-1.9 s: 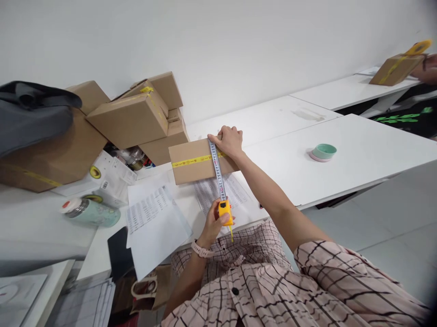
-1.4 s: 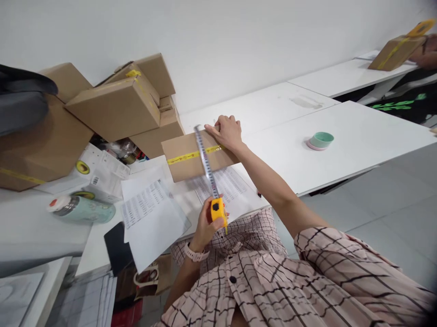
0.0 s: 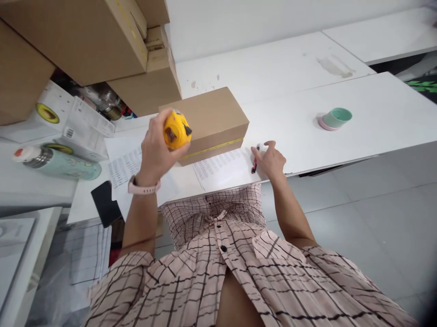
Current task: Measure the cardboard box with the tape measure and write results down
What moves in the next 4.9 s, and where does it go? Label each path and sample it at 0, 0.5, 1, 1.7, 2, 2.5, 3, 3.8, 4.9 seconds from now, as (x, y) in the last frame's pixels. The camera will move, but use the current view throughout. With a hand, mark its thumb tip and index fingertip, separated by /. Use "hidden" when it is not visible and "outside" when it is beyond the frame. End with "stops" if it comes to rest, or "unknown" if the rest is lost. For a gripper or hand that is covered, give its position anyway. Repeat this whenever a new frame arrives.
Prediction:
red and black pen: (255, 161) (274, 163) (231, 168) (236, 164) stops
left hand: (190, 144)/(173, 113) (225, 181)/(231, 171) (224, 195)/(231, 181) stops
right hand: (255, 149)/(265, 146) (268, 155)/(261, 151) (216, 167)/(218, 165) (221, 165)/(229, 170) stops

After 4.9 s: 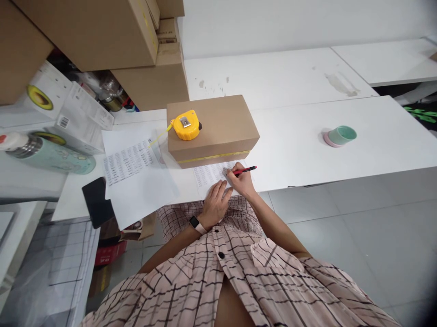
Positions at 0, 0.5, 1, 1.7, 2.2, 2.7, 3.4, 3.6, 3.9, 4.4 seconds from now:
yellow tape measure: (186, 125) (186, 125) (186, 125) (186, 125) (186, 125) (186, 125) (186, 125) (186, 125) (185, 122) (217, 183)
red and black pen: (242, 171) (241, 171) (249, 171) (265, 166) stops
left hand: (226, 199)/(232, 188) (226, 199)/(232, 188) (226, 199)/(232, 189) (223, 200)/(230, 190) (224, 201)/(230, 190) (224, 201)/(229, 190) (224, 195)/(228, 186) (198, 151)/(190, 136) (197, 134)/(180, 107) (207, 171)/(221, 170)
right hand: (227, 170)/(234, 175) (227, 170)/(234, 176) (233, 167)/(237, 174) (273, 163)/(266, 152) (274, 164)/(271, 155) (274, 164)/(269, 158) (273, 165)/(269, 158) (273, 166)/(269, 158) (279, 163)/(275, 156) (251, 165)/(231, 167)

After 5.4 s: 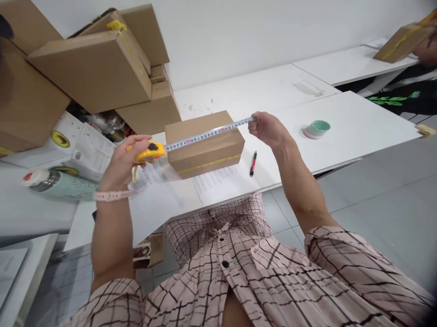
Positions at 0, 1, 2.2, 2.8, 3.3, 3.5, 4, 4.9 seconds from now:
cardboard box with yellow tape: (204, 144) (204, 144) (204, 144) (198, 144) (192, 129) (191, 128) (190, 132) (190, 133)
yellow tape measure: (150, 153) (147, 148) (211, 182) (157, 167) (201, 174) (208, 182) (218, 184) (222, 183)
left hand: (150, 142)/(152, 140) (150, 134)/(153, 142) (207, 173)/(212, 172) (155, 160)/(154, 155) (202, 166)/(200, 160) (212, 174)/(210, 169) (222, 177)/(220, 171) (228, 176)/(224, 172)
right hand: (250, 112)/(255, 121) (225, 128)/(229, 124) (194, 109)/(197, 115) (221, 121)/(224, 119) (210, 98)/(206, 102) (203, 94)/(206, 104) (194, 98)/(205, 105) (194, 96)/(205, 105)

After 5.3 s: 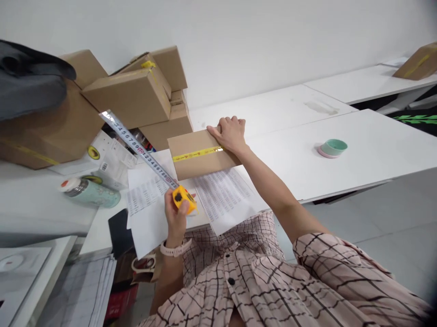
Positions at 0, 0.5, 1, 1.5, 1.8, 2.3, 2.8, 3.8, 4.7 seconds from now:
cardboard box with yellow tape: (203, 153) (213, 164) stops
yellow tape measure: (184, 200) (187, 213) (215, 223) (187, 161) (193, 155) stops
red and black pen: (262, 189) (262, 189) (262, 189) (264, 179) (265, 175) (279, 195) (248, 192) stops
left hand: (190, 199)/(181, 188) (192, 213)/(186, 199) (223, 236)/(210, 199) (200, 173)/(187, 152) (203, 163)/(193, 149) (241, 223)/(245, 213) stops
right hand: (210, 126)/(218, 128) (229, 174)/(228, 164) (249, 188)/(244, 195) (257, 186)/(259, 190) (257, 182)/(261, 177) (277, 199)/(279, 198) (234, 194)/(238, 197) (233, 196)/(241, 200) (235, 195)/(243, 199)

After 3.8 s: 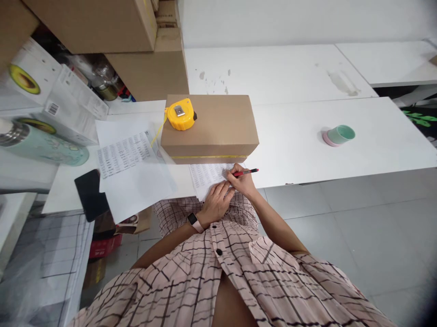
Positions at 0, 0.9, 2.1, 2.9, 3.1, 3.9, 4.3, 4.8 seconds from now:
cardboard box with yellow tape: (210, 128) (210, 128) (210, 128) (210, 128) (210, 128) (212, 123) (205, 91) (213, 127)
yellow tape measure: (181, 114) (181, 114) (181, 114) (181, 114) (181, 114) (172, 113) (146, 94) (176, 112)
red and black pen: (243, 173) (246, 171) (246, 171) (263, 177) (265, 177) (278, 171) stops
left hand: (229, 199)/(234, 189) (229, 199)/(233, 189) (228, 199)/(233, 188) (229, 199)/(233, 189) (205, 170)/(202, 156) (183, 121)/(168, 97) (166, 105)/(135, 78) (187, 122)/(171, 101)
right hand: (225, 172)/(233, 176) (228, 170)/(235, 175) (229, 170)/(236, 175) (248, 165)/(250, 168) unknown

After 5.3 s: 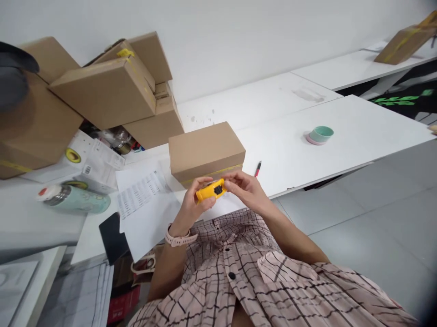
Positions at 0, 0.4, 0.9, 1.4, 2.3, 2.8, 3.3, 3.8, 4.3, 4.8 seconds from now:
cardboard box with yellow tape: (207, 153) (207, 153) (207, 153) (207, 153) (207, 153) (205, 153) (203, 145) (200, 146) (200, 145) (205, 149)
yellow tape measure: (211, 191) (153, 156) (153, 155) (154, 161) (220, 187) (170, 186) (196, 184) (226, 202) (228, 200) (174, 193)
left hand: (216, 197)/(213, 180) (154, 156)/(156, 154) (148, 151)/(151, 152) (157, 161)/(161, 156) (221, 183)/(225, 177) (174, 182)/(168, 174) (206, 185)/(196, 170) (235, 205)/(230, 193) (238, 207)/(230, 193) (180, 192)/(169, 182)
right hand: (223, 182)/(220, 178) (240, 121)/(246, 126) (231, 130)/(233, 137) (232, 114)/(240, 124) (202, 112)/(205, 120) (232, 148)/(232, 137) (224, 117)/(213, 118) (218, 123)/(205, 117) (216, 121)/(206, 115) (227, 122)/(229, 116)

